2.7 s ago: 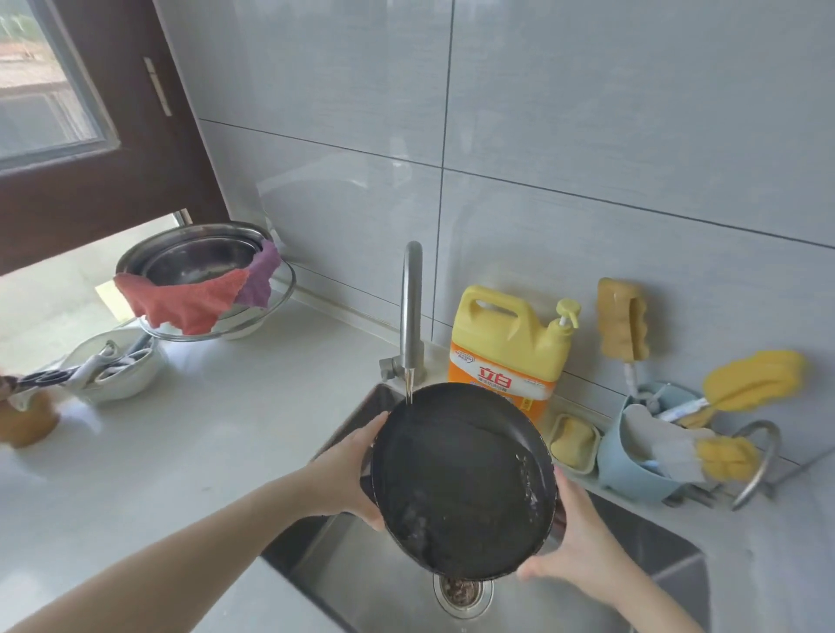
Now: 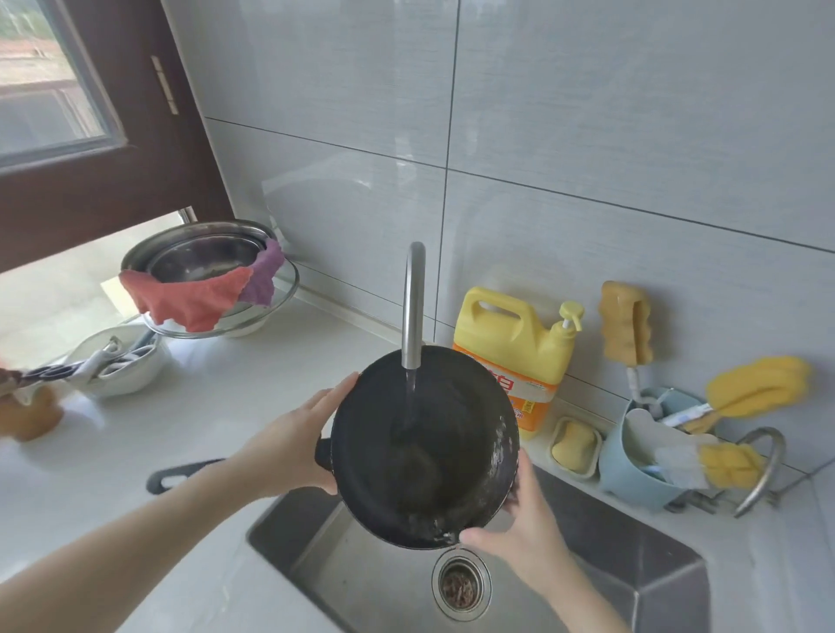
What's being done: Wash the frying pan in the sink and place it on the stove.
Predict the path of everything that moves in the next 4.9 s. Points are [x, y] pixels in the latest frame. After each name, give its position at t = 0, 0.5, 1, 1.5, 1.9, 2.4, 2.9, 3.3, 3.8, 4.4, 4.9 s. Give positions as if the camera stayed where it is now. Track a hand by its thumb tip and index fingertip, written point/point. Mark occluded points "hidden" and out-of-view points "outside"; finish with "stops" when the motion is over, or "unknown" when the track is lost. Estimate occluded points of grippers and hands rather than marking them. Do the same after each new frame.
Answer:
black frying pan: [424, 448] [447, 499] [421, 471] [519, 461] [608, 412] [603, 422] [457, 482] [400, 464] [437, 455] [413, 455] [415, 456]
right hand: [459, 547]/[496, 440] [522, 584]/[510, 480] [446, 572]/[494, 472] [573, 547]/[636, 438] [671, 465]/[783, 406] [657, 475]/[749, 405] [500, 525]/[561, 449] [453, 551]/[488, 430] [475, 506]/[521, 425] [466, 539]/[503, 422] [470, 542]/[506, 420]

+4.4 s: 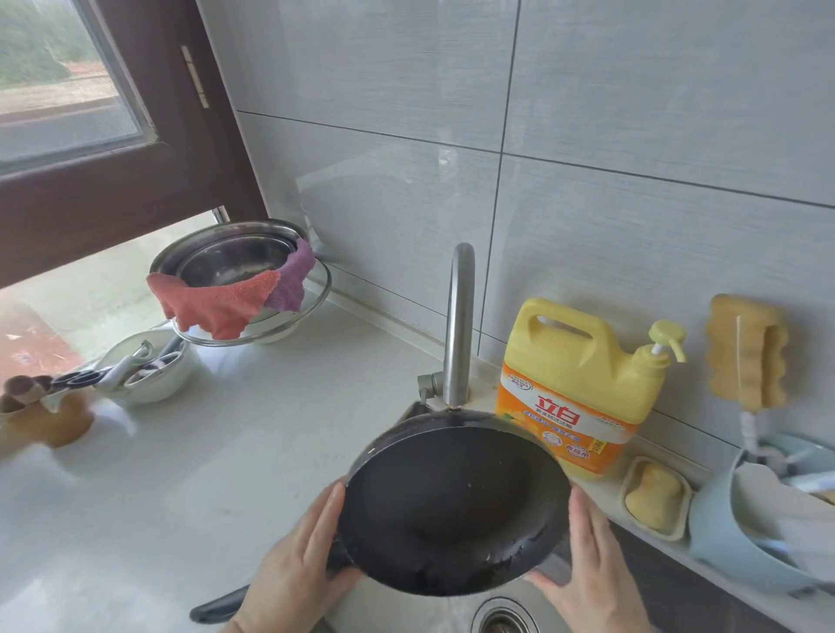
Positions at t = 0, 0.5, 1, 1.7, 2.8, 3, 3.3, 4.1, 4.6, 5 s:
black frying pan: [454, 505] [457, 505] [497, 507] [491, 516] [452, 510] [413, 507] [419, 508] [463, 507] [446, 508] [559, 524]
left hand: [375, 549]/[342, 472] [383, 556]/[350, 468] [416, 549]/[384, 468] [408, 554]/[374, 471] [371, 558]/[344, 473] [344, 563]/[309, 468] [352, 560]/[320, 474] [385, 557]/[360, 464] [373, 559]/[341, 461] [461, 558]/[435, 457]
right hand: [518, 612]/[568, 469] [523, 618]/[572, 467] [565, 554]/[620, 477] [550, 574]/[612, 482] [520, 616]/[570, 479] [488, 604]/[529, 470] [495, 609]/[535, 475] [530, 611]/[587, 472] [517, 621]/[561, 471] [623, 585]/[694, 509]

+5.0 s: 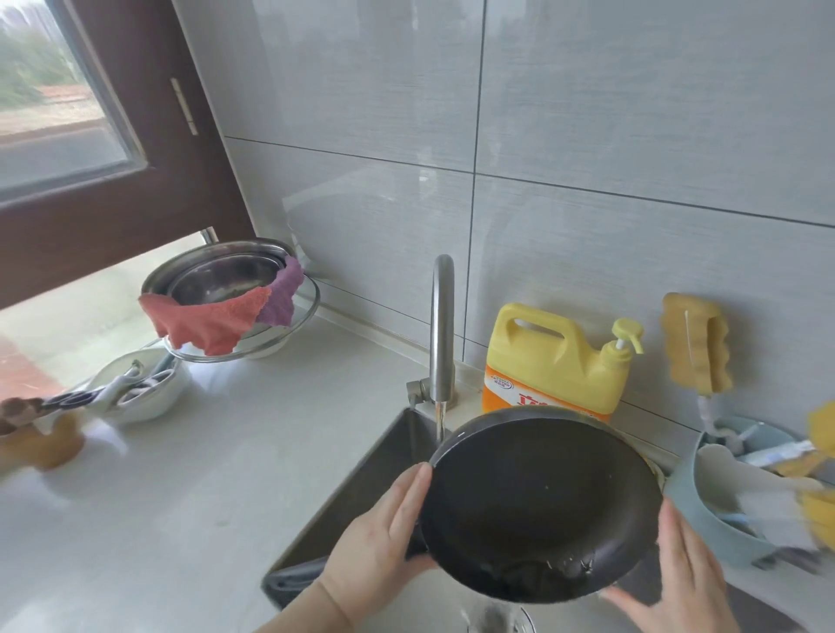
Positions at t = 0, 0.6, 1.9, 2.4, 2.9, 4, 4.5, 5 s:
black frying pan: [540, 506] [511, 513] [498, 506] [395, 504] [503, 504] [597, 518] [471, 554] [432, 500]
left hand: [452, 544]/[424, 452] [433, 564]/[404, 463] [423, 555]/[392, 456] [335, 568]/[297, 471] [427, 545]/[396, 455] [501, 578]/[484, 444] [366, 585]/[391, 466] [339, 522]/[379, 395]
right hand: [599, 558]/[660, 486] [562, 578]/[632, 476] [554, 576]/[614, 470] [473, 571]/[503, 463] [562, 597]/[612, 478] outside/[736, 490] outside/[555, 512] outside/[522, 490]

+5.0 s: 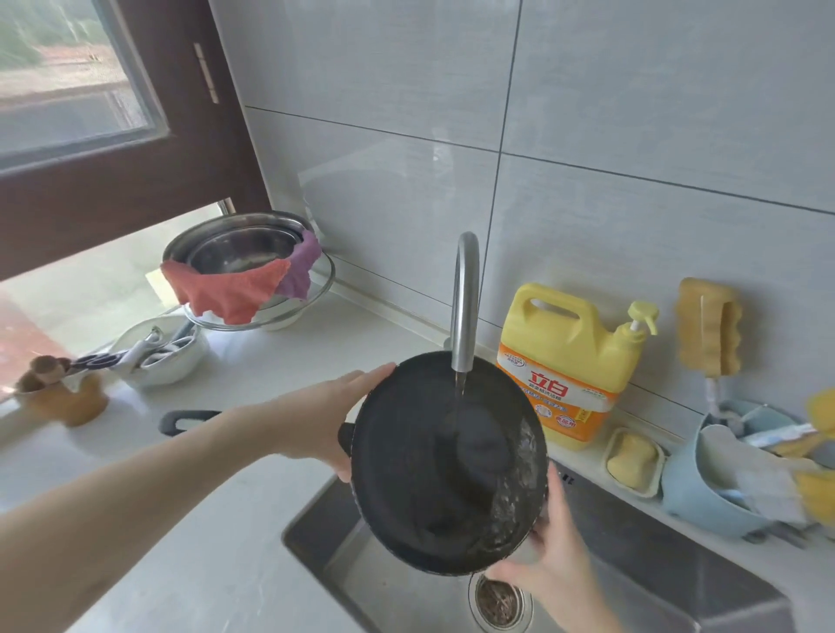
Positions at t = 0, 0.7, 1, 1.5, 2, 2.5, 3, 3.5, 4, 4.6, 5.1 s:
black frying pan: [449, 463] [469, 497] [475, 461] [575, 502] [675, 451] outside [707, 460] [634, 591] [560, 625] [548, 630] outside
left hand: [363, 479]/[401, 365] [368, 504]/[412, 415] [390, 485]/[414, 372] [479, 538]/[490, 409] [544, 486]/[520, 375] [547, 381]/[514, 275] [564, 500]/[549, 360] [534, 594]/[568, 483] [479, 617]/[519, 531] [471, 627]/[515, 546] [408, 438]/[407, 427]
right hand: [479, 590]/[533, 459] [540, 623]/[550, 469] [519, 574]/[569, 438] [657, 628]/[702, 466] [754, 564]/outside outside [783, 612]/outside outside/[780, 619] outside outside outside

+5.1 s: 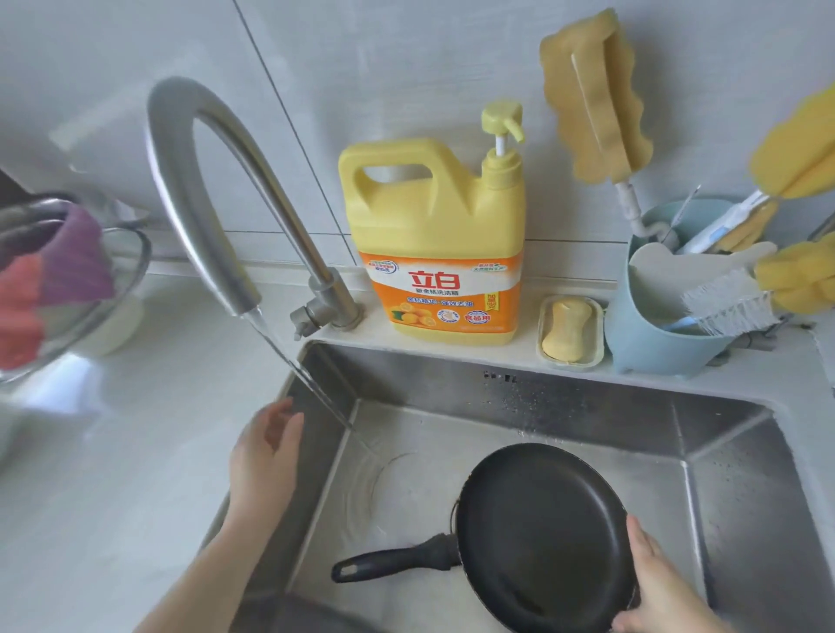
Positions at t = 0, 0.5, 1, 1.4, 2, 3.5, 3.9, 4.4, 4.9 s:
left hand: [296, 419]/[294, 404] [326, 330]/[327, 330] [472, 551]/[445, 465] [462, 590]/[455, 476] [442, 582]/[446, 460] unknown
right hand: [612, 607]/[638, 503] [604, 620]/[636, 507] [606, 624]/[632, 505] [606, 625]/[632, 499] outside/[627, 484] unknown

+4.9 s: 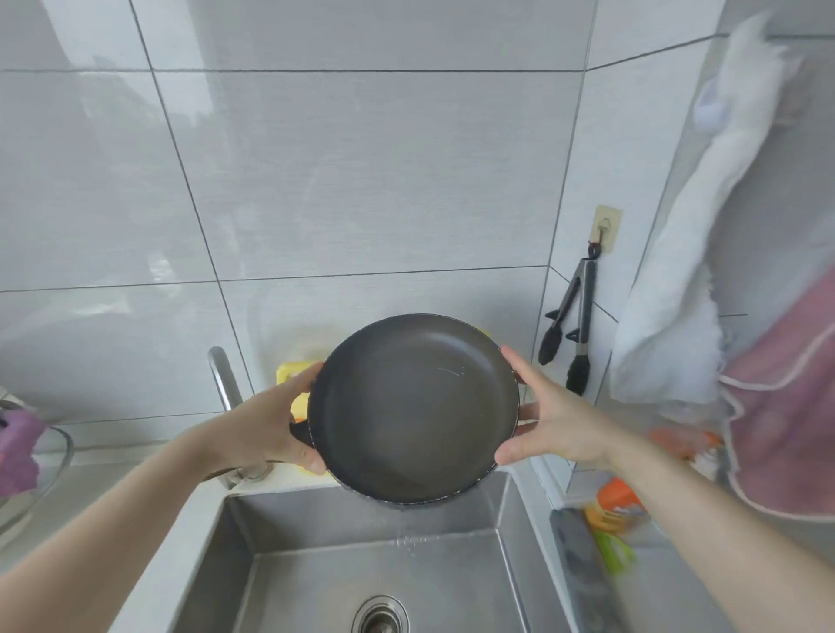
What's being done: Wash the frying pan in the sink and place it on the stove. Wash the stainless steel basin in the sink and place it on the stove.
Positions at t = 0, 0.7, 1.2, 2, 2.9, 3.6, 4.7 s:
black frying pan: [414, 409] outside hidden hidden hidden hidden hidden
left hand: [322, 467]/[352, 370] outside unknown
right hand: [498, 464]/[495, 339] outside unknown

